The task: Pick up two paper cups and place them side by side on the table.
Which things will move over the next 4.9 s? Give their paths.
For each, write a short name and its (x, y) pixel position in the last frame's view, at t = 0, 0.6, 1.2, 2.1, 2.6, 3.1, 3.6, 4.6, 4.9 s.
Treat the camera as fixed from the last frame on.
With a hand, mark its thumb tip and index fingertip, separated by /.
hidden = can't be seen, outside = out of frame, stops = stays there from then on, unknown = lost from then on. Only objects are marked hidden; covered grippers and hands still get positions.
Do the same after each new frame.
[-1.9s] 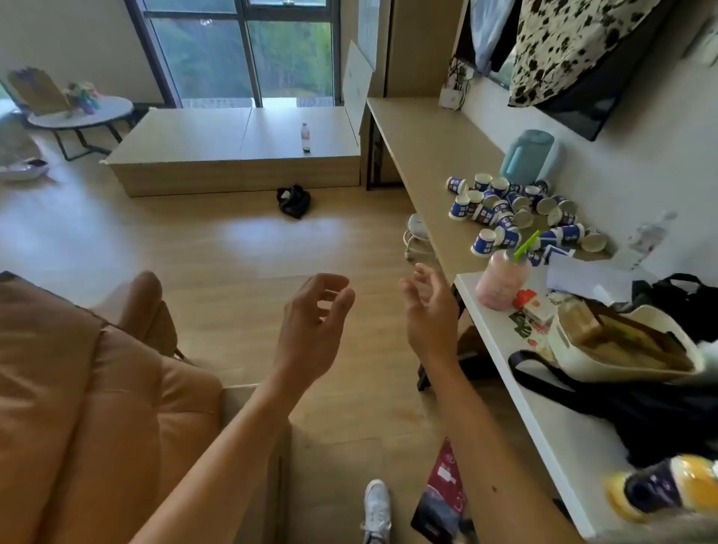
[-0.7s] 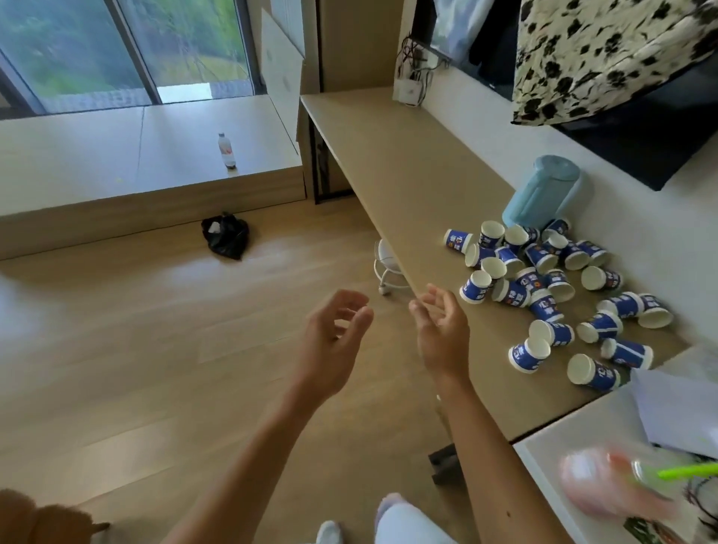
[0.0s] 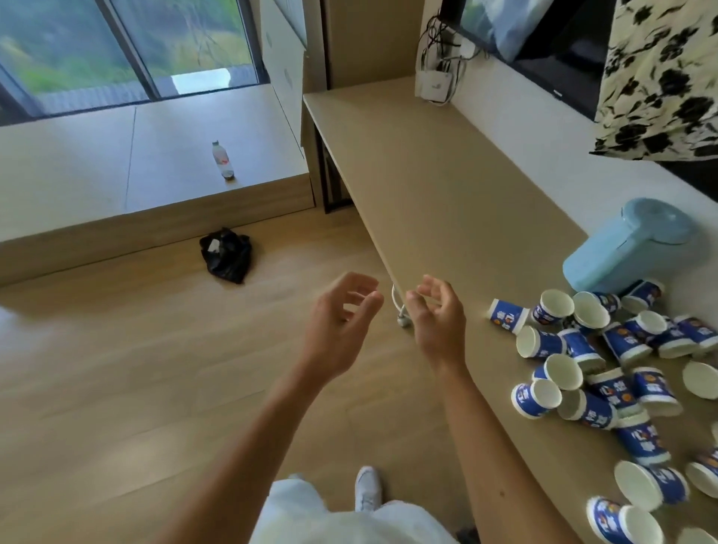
blue and white paper cup: (508, 315) (508, 315) (508, 315) (512, 312) (496, 264) (474, 192) (399, 128) (425, 99) (443, 102)
blue and white paper cup: (552, 307) (552, 307) (552, 307) (552, 307) (556, 301) (521, 239) (435, 163) (443, 116) (445, 115)
left hand: (377, 288)/(379, 282) (445, 206)/(448, 209) (497, 274)/(499, 274) (507, 321)/(512, 307) (490, 276)/(491, 256) (473, 208)/(472, 190) (400, 144)/(401, 131) (426, 114)/(426, 102) (443, 115)/(444, 104)
right hand: (412, 291)/(424, 276) (460, 247)/(473, 245) (530, 293)/(542, 291) (541, 289)/(574, 322) (538, 289)/(575, 314) (509, 232)/(543, 249) (425, 167)/(453, 169) (434, 127)/(455, 127) (437, 127)/(457, 126)

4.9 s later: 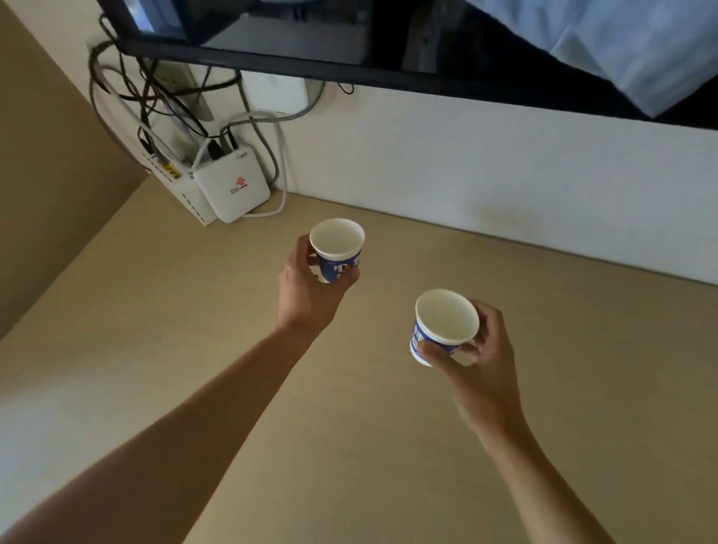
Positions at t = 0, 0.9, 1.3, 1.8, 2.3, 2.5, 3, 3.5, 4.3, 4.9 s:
blue and white paper cup: (337, 249) (335, 196) stops
blue and white paper cup: (442, 326) (407, 277) (408, 269) (391, 232) (379, 212) stops
left hand: (357, 270)/(327, 241) (349, 216)/(324, 193) (350, 216)/(322, 191) (328, 271)/(308, 246) (317, 275)/(306, 254) (315, 276)/(302, 256) (311, 279)/(301, 259) (349, 289)/(339, 269) unknown
right hand: (419, 347)/(453, 303) (392, 295)/(419, 260) (392, 287)/(419, 253) (373, 247)/(400, 216) (364, 226)/(389, 199) (365, 221)/(392, 197) (370, 231)/(401, 207) (415, 271)/(454, 251) unknown

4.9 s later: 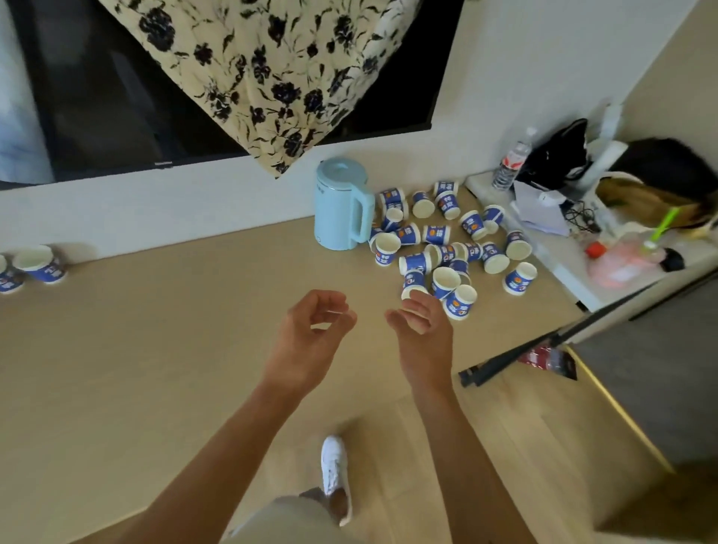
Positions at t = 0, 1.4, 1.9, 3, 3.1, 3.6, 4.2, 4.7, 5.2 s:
blue and white paper cup: (459, 302) (462, 310) (469, 262) (430, 279) (428, 281) (404, 297) (293, 396) (199, 383) (127, 345)
blue and white paper cup: (444, 282) (444, 282) (444, 282) (445, 284) (443, 284) (444, 276) (353, 326) (277, 318) (202, 299)
left hand: (349, 314)/(346, 303) (445, 263)/(440, 263) (462, 258)/(447, 271) (446, 273)/(425, 272) (444, 275)/(422, 275) (423, 293)/(400, 292) (322, 391)/(286, 388) (227, 375)/(188, 376) (152, 333)/(118, 340)
right hand: (387, 310)/(405, 294) (457, 308)/(465, 293) (469, 266)/(477, 263) (443, 299)/(445, 269) (442, 298)/(444, 271) (434, 288)/(443, 260) (345, 346)/(358, 301) (269, 337)/(274, 301) (196, 316)/(203, 288)

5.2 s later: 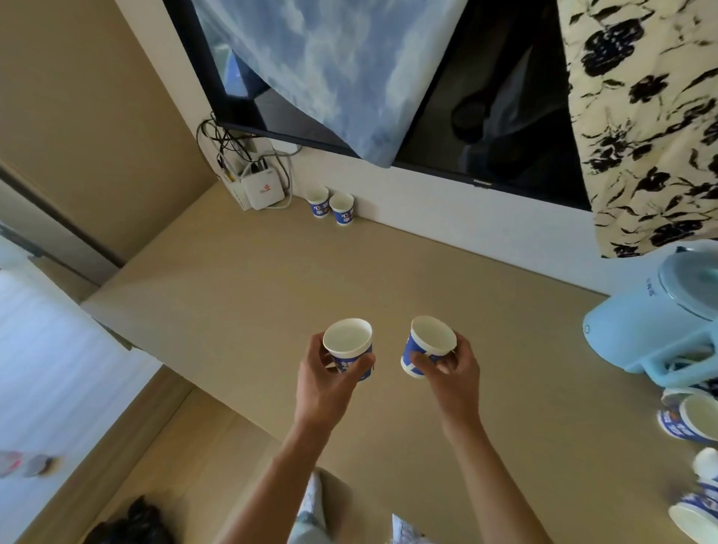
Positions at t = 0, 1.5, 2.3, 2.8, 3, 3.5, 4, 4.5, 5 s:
blue and white paper cup: (350, 347) (316, 259) (326, 248) (362, 247) (391, 238) (399, 228) stops
blue and white paper cup: (427, 344) (371, 220) stops
left hand: (372, 359)/(347, 336) (324, 274)/(324, 257) (334, 260)/(330, 242) (359, 259)/(358, 235) (355, 263)/(352, 240) (345, 263)/(344, 245) (344, 266)/(345, 245) (335, 274)/(330, 256) (366, 349)/(363, 320)
right hand: (412, 358)/(434, 330) (363, 228)/(381, 215) (354, 263)/(360, 242) (358, 263)/(371, 239) (379, 249)/(396, 235) (388, 239)/(407, 228) (390, 239)/(409, 226) (390, 268)/(410, 257) (427, 352)/(453, 344)

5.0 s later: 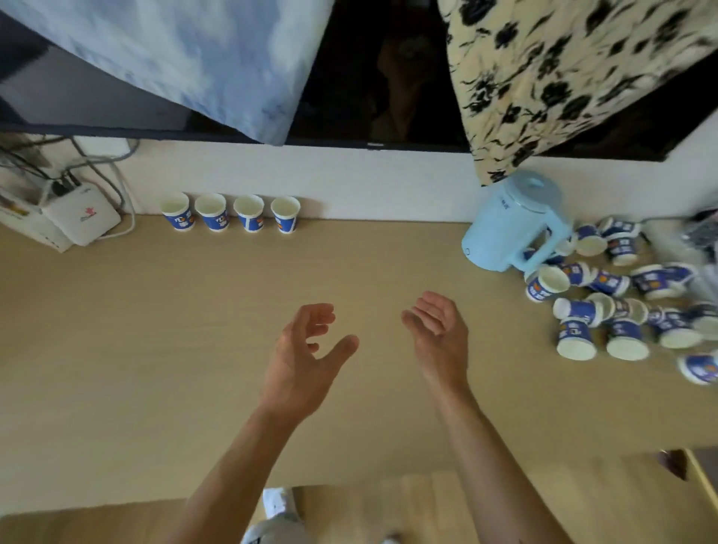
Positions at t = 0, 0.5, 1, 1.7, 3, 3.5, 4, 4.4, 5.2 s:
blue and white paper cup: (574, 339) (574, 339) (574, 339) (582, 341) (593, 363) (585, 373) (520, 457) (431, 421) (295, 281)
blue and white paper cup: (626, 339) (626, 339) (626, 339) (632, 334) (599, 338) (599, 326) (546, 382) (463, 353) (350, 256)
left hand: (354, 337)/(334, 310) (642, 441)/(613, 403) (658, 395)/(642, 360) (577, 346)/(602, 331) (623, 380)/(591, 356) (620, 386)/(591, 370) (563, 476)/(522, 458) (471, 435)/(429, 416) (316, 296)/(289, 276)
right hand: (401, 315)/(419, 297) (645, 407)/(662, 391) (690, 394)/(702, 384) (656, 337)/(651, 331) (636, 353)/(626, 325) (632, 352)/(633, 317) (576, 432)/(582, 383) (479, 391)/(484, 349) (339, 265)/(353, 244)

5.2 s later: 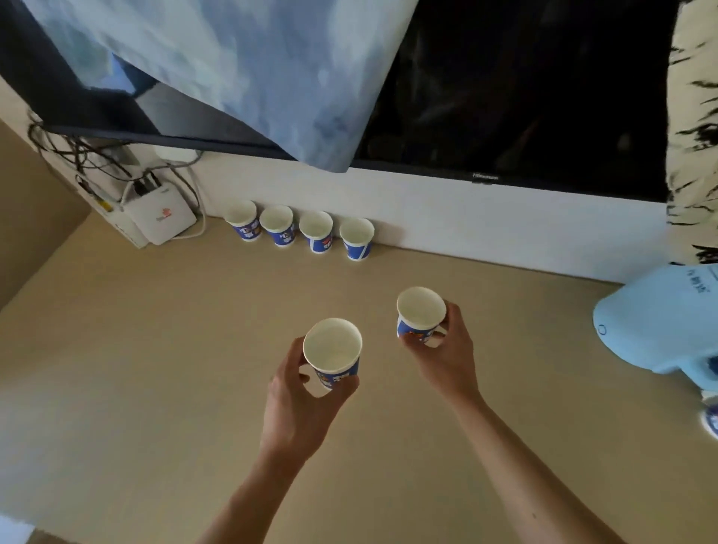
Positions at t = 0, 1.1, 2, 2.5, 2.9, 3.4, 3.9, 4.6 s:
blue and white paper cup: (333, 352) (321, 309) (250, 306) (225, 274) (224, 254) (222, 246) (215, 247) (215, 247)
blue and white paper cup: (420, 313) (406, 246) stops
left hand: (355, 383)/(327, 341) (340, 345)/(329, 309) (273, 327)/(260, 297) (210, 333)/(196, 297) (185, 340)/(182, 307) (181, 336)/(179, 305) (192, 333)/(177, 307) (247, 405)/(239, 374)
right hand: (401, 329)/(426, 303) (393, 262)/(415, 244) (263, 336)/(267, 295) (235, 295)/(243, 270) (232, 271)/(244, 250) (226, 262)/(244, 246) (236, 279)/(258, 255) (351, 402)/(394, 390)

